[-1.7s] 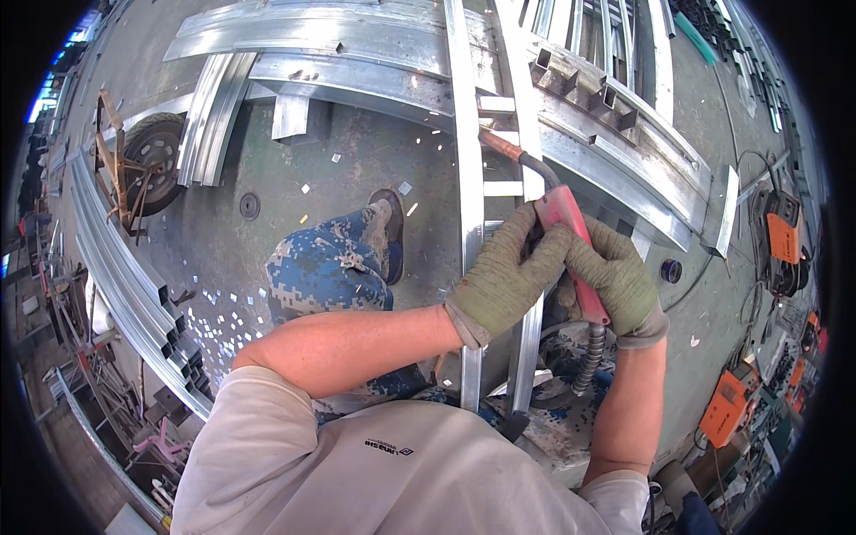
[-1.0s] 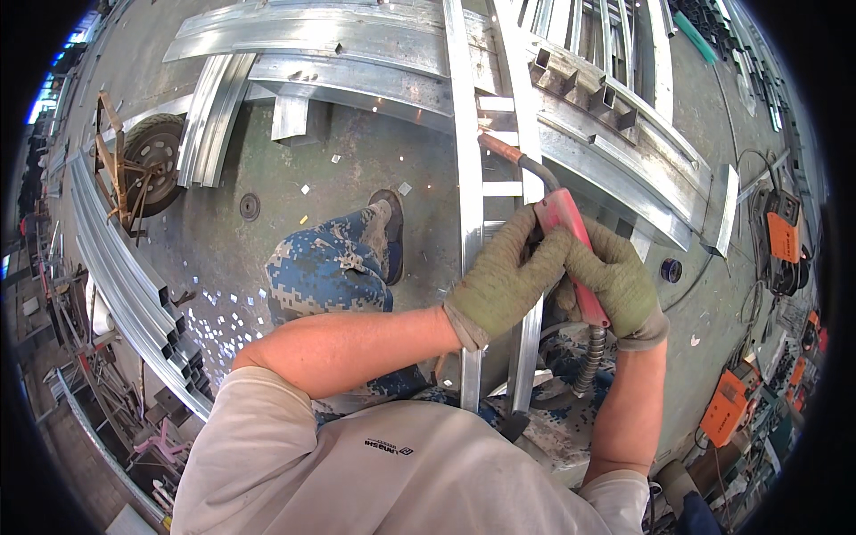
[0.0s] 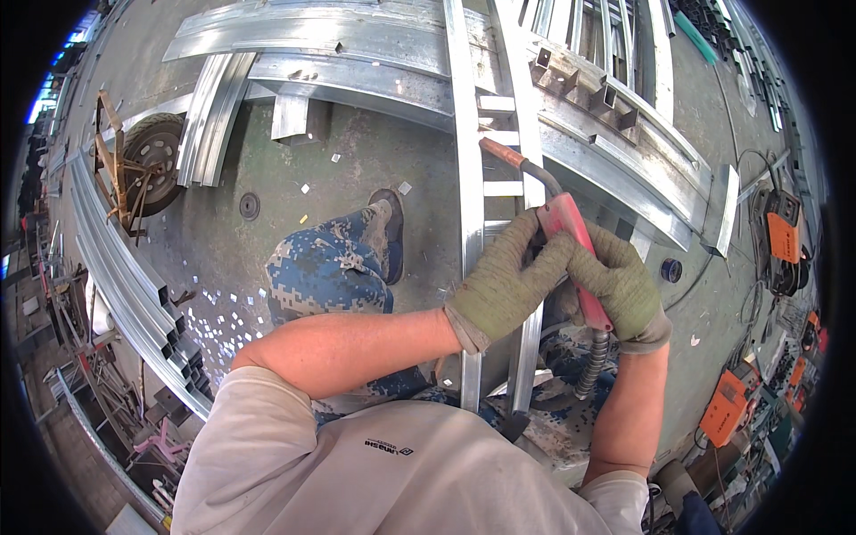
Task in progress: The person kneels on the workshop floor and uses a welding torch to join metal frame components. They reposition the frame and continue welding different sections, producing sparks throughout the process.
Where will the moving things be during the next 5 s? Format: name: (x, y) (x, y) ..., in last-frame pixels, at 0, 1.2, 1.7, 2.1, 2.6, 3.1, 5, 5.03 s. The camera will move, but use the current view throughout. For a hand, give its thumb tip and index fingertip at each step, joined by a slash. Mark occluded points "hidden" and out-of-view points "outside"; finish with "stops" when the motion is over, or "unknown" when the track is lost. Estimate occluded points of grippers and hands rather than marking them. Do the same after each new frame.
red-handled welding torch: (564, 219) (567, 221) (566, 221) (567, 223) (576, 232) (571, 272) stops
left hand: (567, 240)/(572, 226) (570, 243)/(573, 229) (571, 244)/(574, 229) (571, 245)/(574, 226) (575, 253)/(580, 239) (571, 286)/(573, 277) stops
right hand: (565, 249)/(554, 228) (570, 249)/(557, 231) (570, 250)/(558, 233) (570, 251)/(558, 234) (578, 263)/(567, 244) (570, 304)/(563, 279) (565, 303)/(555, 279) (565, 302)/(555, 279)

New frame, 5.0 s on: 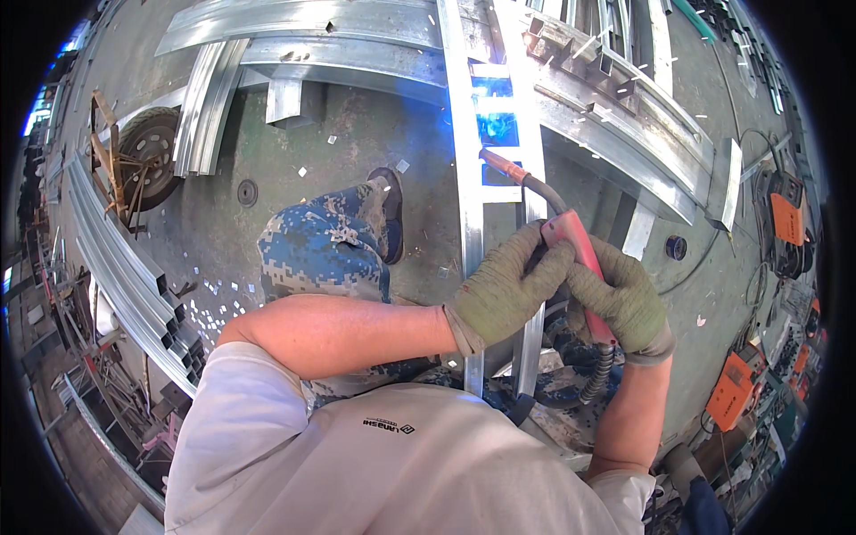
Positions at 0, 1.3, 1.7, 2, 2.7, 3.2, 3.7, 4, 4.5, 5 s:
red-handled welding torch: (568, 235) (572, 242) (572, 240) (571, 241) (574, 238) (570, 234) (570, 232) (561, 222) (652, 209) (634, 254)
left hand: (569, 250)/(571, 243) (570, 257)/(573, 250) (573, 256)/(573, 254) (572, 256)/(573, 252) (574, 254)/(573, 256) (570, 250)/(574, 243) (567, 249)/(568, 243) (544, 230)/(551, 228) (529, 315)/(541, 294) (462, 368)/(486, 355)
right hand: (569, 270)/(557, 248) (570, 277)/(562, 252) (574, 275)/(565, 250) (574, 278)/(564, 254) (577, 273)/(566, 251) (572, 269)/(560, 251) (568, 262)/(556, 248) (562, 253)/(543, 234) (653, 235)/(628, 202) (629, 281)/(608, 245)

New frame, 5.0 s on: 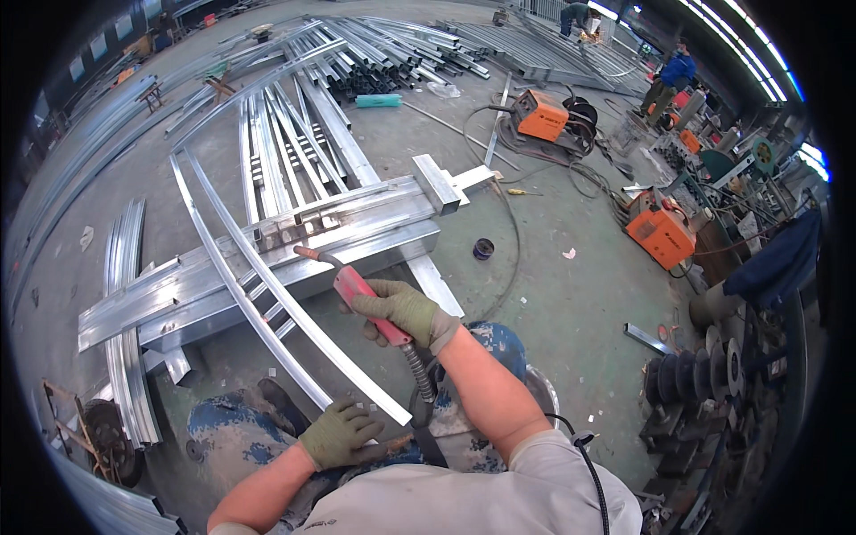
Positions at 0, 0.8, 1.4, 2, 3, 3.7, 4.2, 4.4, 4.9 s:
red-handled welding torch: (353, 288) (353, 314) (361, 329) (344, 342) stops
left hand: (379, 450)/(380, 427) (379, 445)/(380, 431) (333, 396)/(321, 381) (332, 385)/(310, 372) (333, 387)/(314, 372) stops
right hand: (353, 300)/(348, 300) (357, 325)/(348, 324) (365, 332)/(359, 334) (347, 348)/(347, 352) (337, 349)/(341, 356) stops

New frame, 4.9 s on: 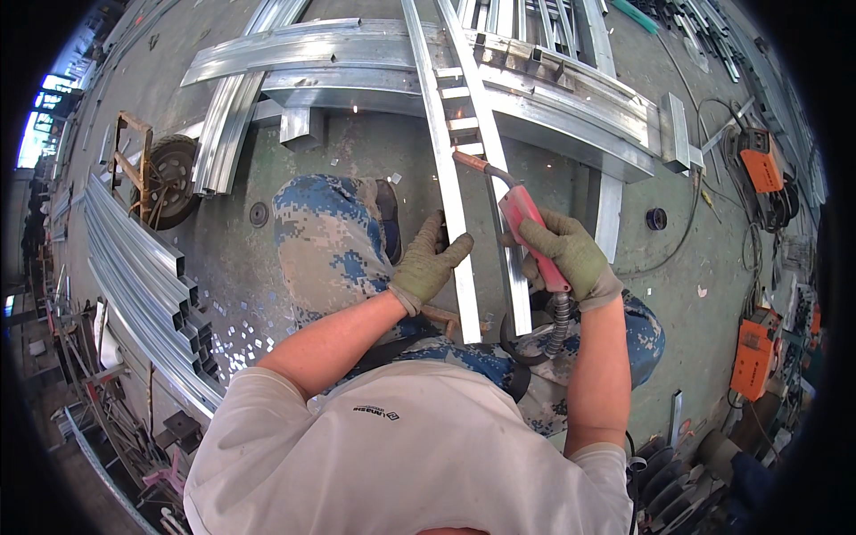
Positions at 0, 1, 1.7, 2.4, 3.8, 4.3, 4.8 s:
red-handled welding torch: (520, 210) (520, 211) (521, 210) (519, 209) (564, 191) (563, 192) (536, 202)
left hand: (470, 240)/(457, 216) (469, 239)/(457, 214) (470, 239)/(456, 215) (471, 239)/(459, 213) (493, 224)/(483, 219) (511, 226)/(500, 226) (513, 233)/(519, 224)
right hand: (524, 223)/(512, 221) (524, 224)/(513, 222) (525, 222)/(512, 219) (520, 219)/(511, 219) (568, 212)/(552, 184) (568, 216)/(557, 182) (536, 222)/(517, 201)

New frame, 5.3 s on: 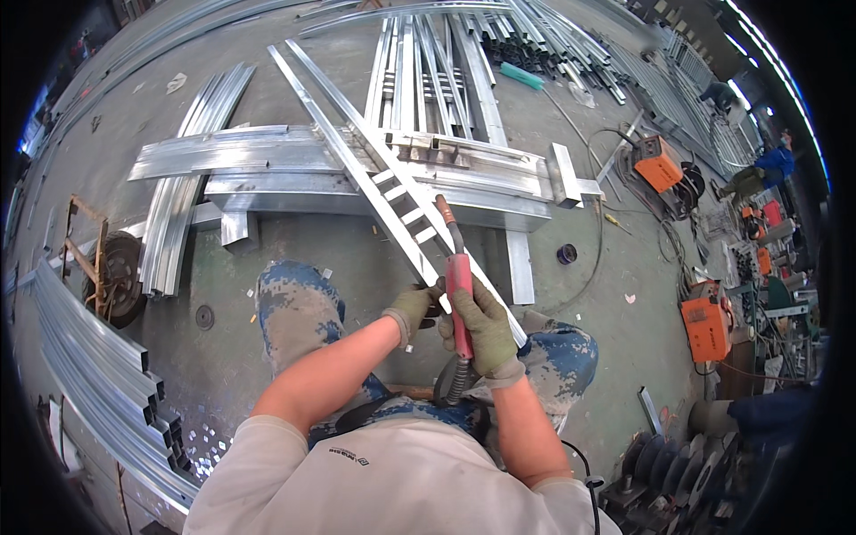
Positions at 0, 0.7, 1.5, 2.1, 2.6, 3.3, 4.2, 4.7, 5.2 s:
red-handled welding torch: (459, 276) (447, 268) (456, 276) (446, 271) stops
left hand: (443, 286)/(440, 293) (424, 286)/(433, 262) (448, 258)/(458, 263) (454, 269)/(449, 274) (453, 265)/(448, 263) stops
right hand: (457, 294)/(450, 276) (437, 284)/(444, 265) (444, 287)/(454, 272) (437, 291)/(448, 271) stops

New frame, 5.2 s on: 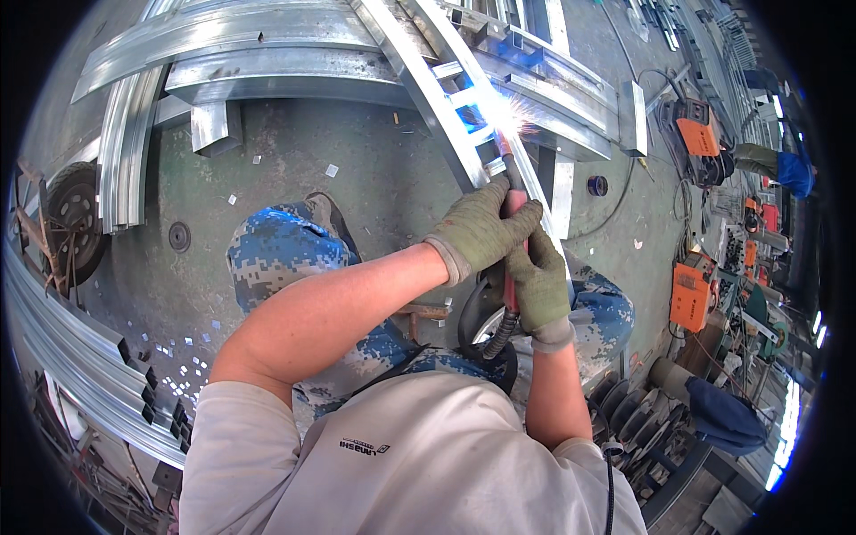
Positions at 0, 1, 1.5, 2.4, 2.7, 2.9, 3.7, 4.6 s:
red-handled welding torch: (516, 207) (519, 214) (520, 213) (523, 216) (520, 214) (523, 217) (531, 246) (529, 240)
left hand: (537, 214)/(514, 204) (541, 221)/(515, 216) (542, 222)/(513, 216) (543, 225)/(515, 219) (540, 222)/(513, 215) (541, 225)/(513, 219) (545, 253)/(522, 243) (543, 249)/(520, 242)
right hand: (507, 239)/(508, 213) (509, 245)/(510, 218) (509, 245)/(507, 222) (512, 247)/(513, 224) (509, 243)/(511, 221) (511, 245)/(512, 223) (518, 275)/(520, 254) (515, 268)/(516, 246)

